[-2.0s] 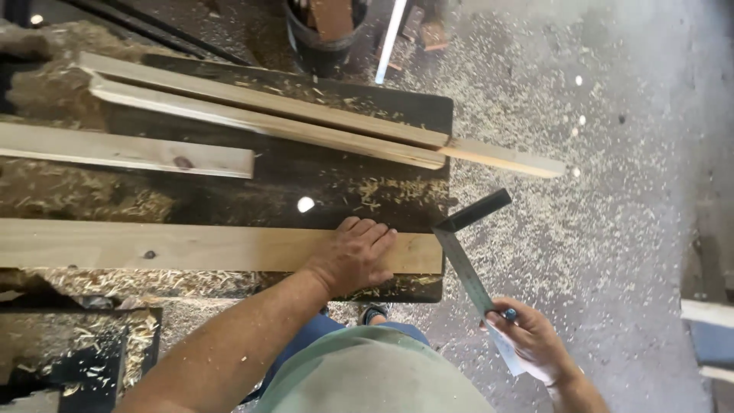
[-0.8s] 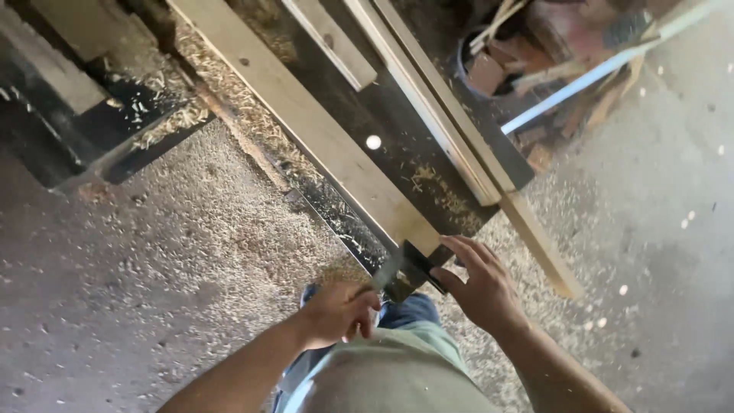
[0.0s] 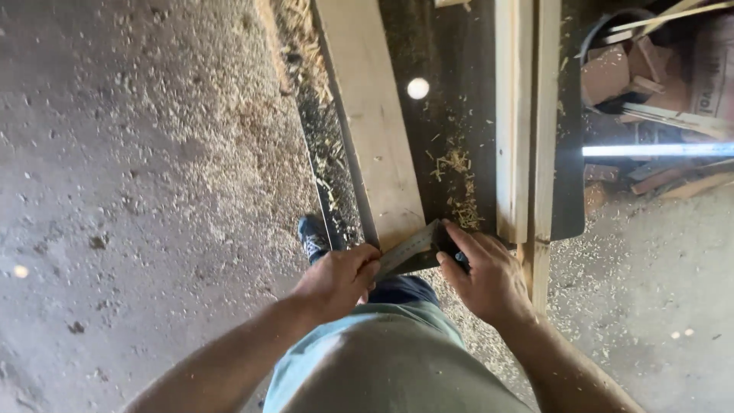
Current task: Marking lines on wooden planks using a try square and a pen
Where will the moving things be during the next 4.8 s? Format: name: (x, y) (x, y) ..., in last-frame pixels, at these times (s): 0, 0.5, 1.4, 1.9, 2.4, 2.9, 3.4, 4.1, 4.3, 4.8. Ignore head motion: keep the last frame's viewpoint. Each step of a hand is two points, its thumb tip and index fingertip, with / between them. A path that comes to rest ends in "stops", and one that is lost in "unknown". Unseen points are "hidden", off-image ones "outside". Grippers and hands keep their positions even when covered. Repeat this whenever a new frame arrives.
steel try square with black handle: (397, 256) (391, 257) (387, 278) (388, 281) (388, 283) (385, 288) (387, 280) stops
blue and white pen: (461, 258) (445, 255) (444, 255) (445, 257) (446, 258) (446, 256) (444, 252) (443, 251) stops
left hand: (376, 270)/(381, 270) (376, 264)/(371, 268) (382, 259)/(364, 266) (380, 258)/(367, 266) (389, 262)/(368, 265) (388, 264)/(366, 265) (386, 259)/(369, 263) stops
right hand: (441, 258)/(443, 229) (423, 252)/(430, 225) (429, 254)/(429, 230) (430, 255)/(428, 231) (423, 255)/(423, 228) (417, 252)/(420, 227) (416, 249)/(420, 225) (417, 248)/(419, 225) stops

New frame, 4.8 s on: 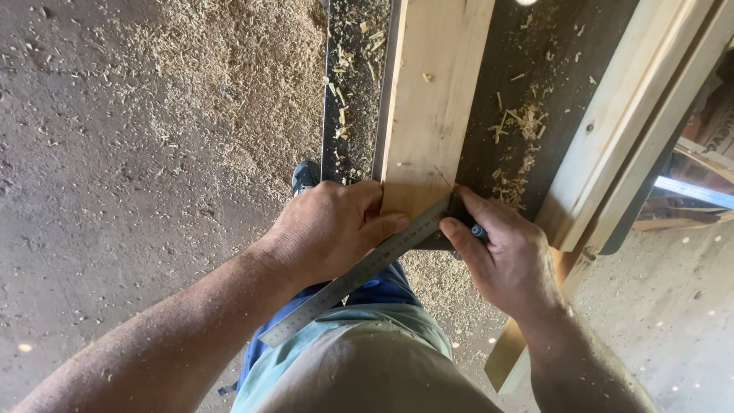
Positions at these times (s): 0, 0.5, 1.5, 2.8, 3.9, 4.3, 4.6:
steel try square with black handle: (390, 249) (396, 245) (403, 253) (389, 269) (359, 293) (387, 282) (388, 280)
blue and white pen: (477, 232) (478, 231) (480, 234) (464, 228) (417, 159) (395, 129) (426, 121)
left hand: (403, 220)/(370, 225) (408, 219)/(374, 227) (418, 226)/(381, 231) (426, 242)/(386, 229) (393, 248)/(370, 229) (419, 246)/(376, 225) (416, 247)/(375, 227)
right hand: (445, 220)/(454, 184) (447, 220)/(456, 188) (458, 222)/(469, 190) (446, 224)/(460, 197) (403, 335)/(378, 335) (410, 131)/(389, 117) (420, 137)/(394, 112)

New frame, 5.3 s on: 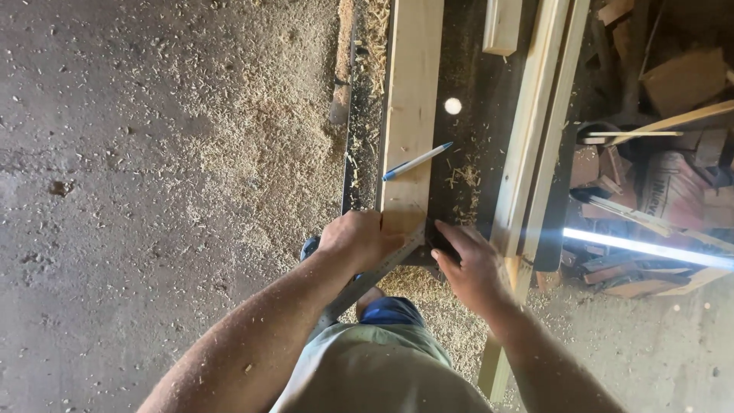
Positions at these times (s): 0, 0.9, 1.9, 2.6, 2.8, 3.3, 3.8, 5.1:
blue and white pen: (417, 161) (417, 161) (417, 161) (417, 161) (417, 161) (417, 161) (417, 161) (370, 273)
left hand: (407, 232)/(382, 232) (408, 236)/(382, 234) (421, 230)/(394, 228) (417, 221)/(388, 225) (412, 217)/(384, 223) (405, 218)/(377, 226) (401, 222)/(372, 224) (378, 280)/(389, 258)
right hand: (436, 250)/(438, 226) (435, 250)/(435, 225) (436, 250)/(435, 226) (433, 244)/(434, 219) (426, 255)/(425, 235) (423, 268)/(412, 239) (430, 273)/(418, 241) (430, 278)/(422, 247)

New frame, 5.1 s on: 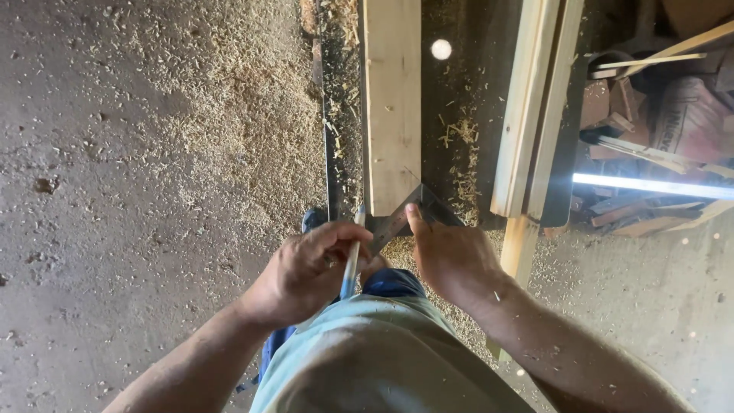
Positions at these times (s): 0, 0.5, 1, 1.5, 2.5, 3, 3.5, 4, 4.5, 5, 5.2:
steel try square with black handle: (387, 229) (407, 204) (422, 201) (423, 200) (423, 199) (417, 199) (412, 200) (385, 230) (381, 237) (378, 235) (375, 239)
blue and white pen: (352, 257) (377, 217) (396, 205) (400, 204) (400, 202) (383, 216) (380, 217) (342, 244) (343, 252) (333, 251) (324, 257)
left hand: (363, 263)/(374, 236) (393, 215)/(399, 200) (407, 205)/(413, 190) (410, 203)/(414, 187) (410, 202)/(415, 188) (398, 214)/(402, 205) (397, 217)/(400, 206) (366, 235)/(372, 223) (344, 278)/(352, 255) (347, 275)/(349, 254) (335, 278)/(341, 260)
right hand: (426, 250)/(415, 215) (427, 243)/(413, 215) (430, 238)/(418, 210) (432, 235)/(418, 209) (433, 234)/(418, 207) (429, 235)/(418, 214) (425, 233)/(417, 214) (422, 238)/(413, 219) (419, 235)/(413, 210) (427, 232)/(435, 195) (427, 241)/(441, 207)

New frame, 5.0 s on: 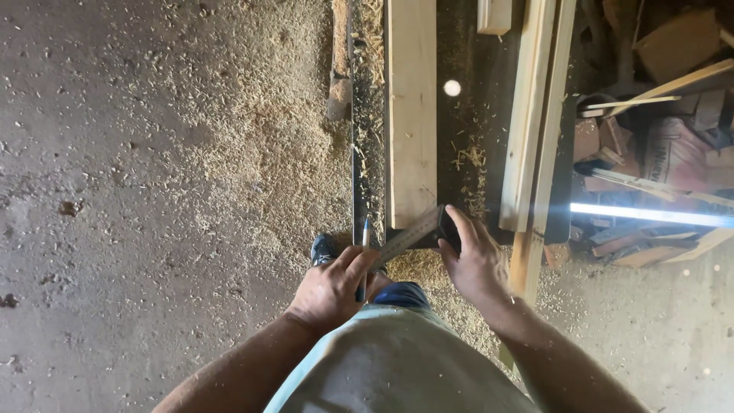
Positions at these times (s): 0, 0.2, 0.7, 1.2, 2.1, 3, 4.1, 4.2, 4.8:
steel try square with black handle: (401, 242) (400, 245) (383, 212) (402, 170) (412, 168) (414, 173) (407, 168) stops
blue and white pen: (365, 252) (359, 256) (343, 199) (376, 131) (417, 202) stops
left hand: (375, 276)/(378, 256) (366, 276)/(373, 259) (350, 208)/(357, 202) (379, 155)/(388, 140) (410, 222)/(431, 214) (409, 232)/(429, 218) (405, 225)/(424, 219) stops
right hand: (443, 243)/(451, 208) (444, 250)/(457, 218) (425, 262)/(420, 259) (411, 235)/(404, 239) (410, 229)/(400, 241) (417, 229)/(406, 244) (409, 229)/(404, 245) stops

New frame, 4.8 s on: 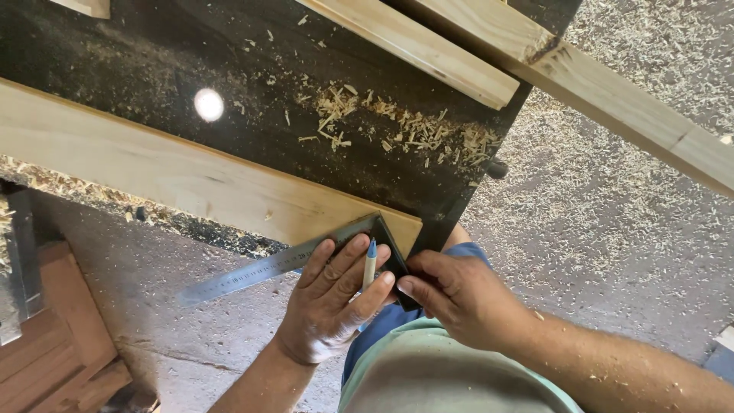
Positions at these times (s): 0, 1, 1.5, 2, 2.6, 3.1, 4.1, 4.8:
left hand: (394, 290)/(392, 279) (392, 291)/(390, 278) (371, 292)/(379, 283) (369, 293)/(371, 284) (386, 288)/(385, 281) (386, 290)/(388, 279) (367, 289)/(374, 277) (381, 286)/(382, 278)
right hand: (403, 283)/(424, 295) (400, 282)/(420, 297) (405, 282)/(408, 287) (408, 285)/(413, 289) (402, 286)/(410, 294) (403, 284)/(416, 295) (401, 283)/(411, 290) (401, 281)/(427, 298)

